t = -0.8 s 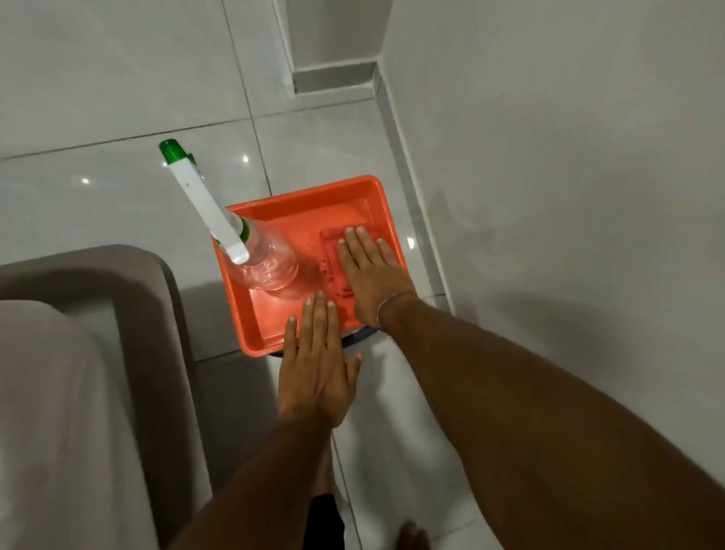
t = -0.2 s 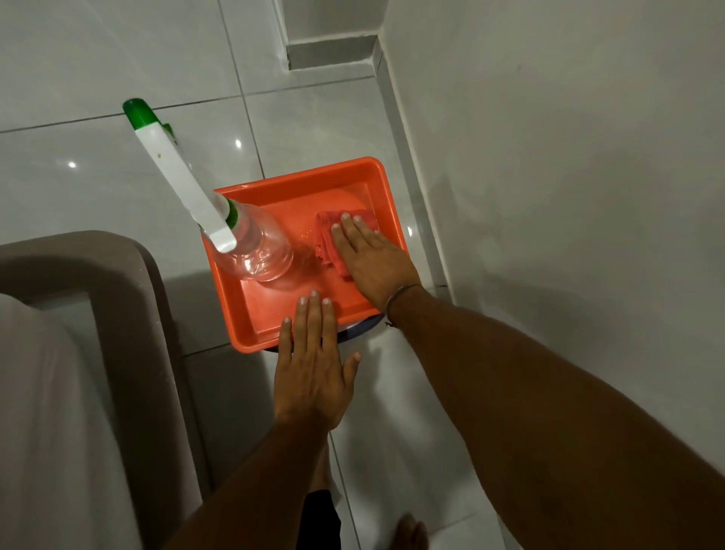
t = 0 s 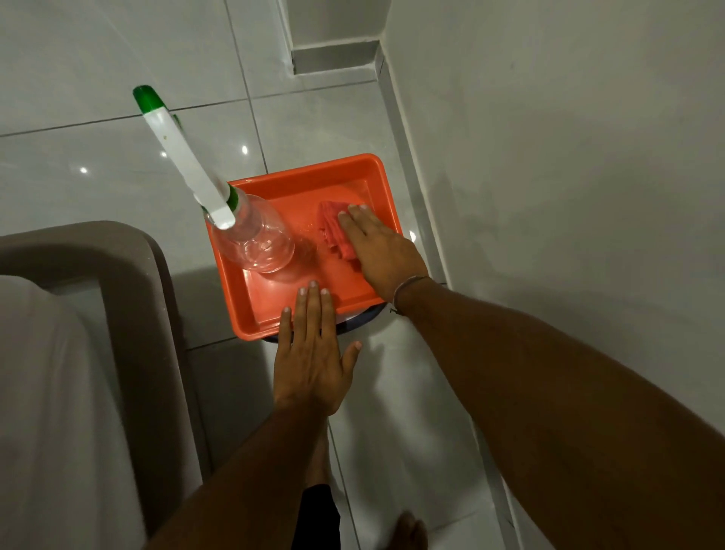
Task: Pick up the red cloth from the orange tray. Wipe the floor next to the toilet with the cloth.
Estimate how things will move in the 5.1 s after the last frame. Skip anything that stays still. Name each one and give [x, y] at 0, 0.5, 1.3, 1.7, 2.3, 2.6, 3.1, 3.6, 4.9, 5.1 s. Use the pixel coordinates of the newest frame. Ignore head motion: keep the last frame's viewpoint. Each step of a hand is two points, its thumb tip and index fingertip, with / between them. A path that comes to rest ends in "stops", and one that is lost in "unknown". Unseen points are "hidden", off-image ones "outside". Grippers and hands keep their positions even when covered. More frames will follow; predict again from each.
red cloth: [339, 229] [421, 314] [431, 409] [436, 406] [432, 362] [443, 402] [449, 422] [464, 477] [456, 444] [462, 467]
left hand: [355, 338]/[318, 292] [404, 420]/[369, 366] [420, 472]/[393, 434] [407, 447]/[383, 415] [402, 445]/[381, 416] stops
right hand: [350, 251]/[346, 209] [460, 347]/[444, 305] [448, 429]/[440, 401] [428, 427]/[436, 395] [428, 376]/[436, 353] [439, 416]/[446, 392] [441, 431]/[450, 406] [457, 493]/[467, 467] [457, 457]/[462, 436] [458, 472]/[466, 450]

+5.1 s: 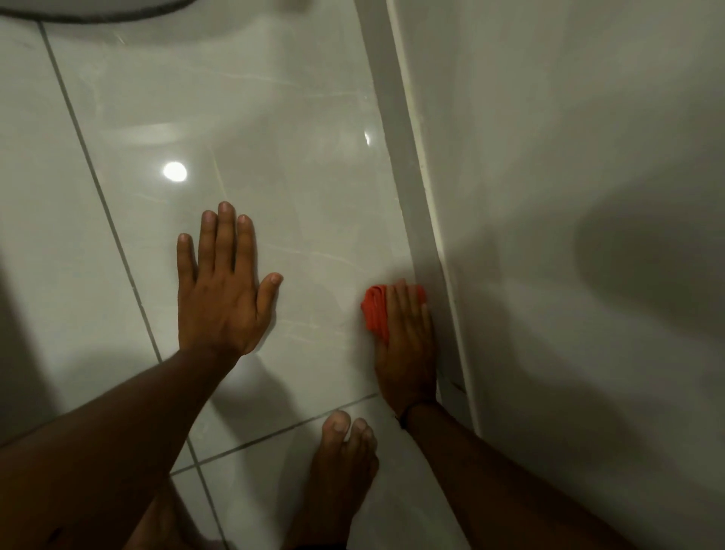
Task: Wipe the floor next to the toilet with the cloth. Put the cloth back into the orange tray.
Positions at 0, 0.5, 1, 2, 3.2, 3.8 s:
red cloth: [386, 310] [388, 313] [367, 237] [362, 214] [422, 334] hidden
left hand: [271, 271]/[233, 216] [270, 271]/[231, 215] [271, 270]/[231, 215] [270, 274]/[232, 218] [198, 342]/[117, 245] unknown
right hand: [380, 317]/[395, 283] [385, 328]/[399, 293] [361, 257]/[378, 216] [357, 227]/[367, 184] [430, 353]/[440, 292] unknown

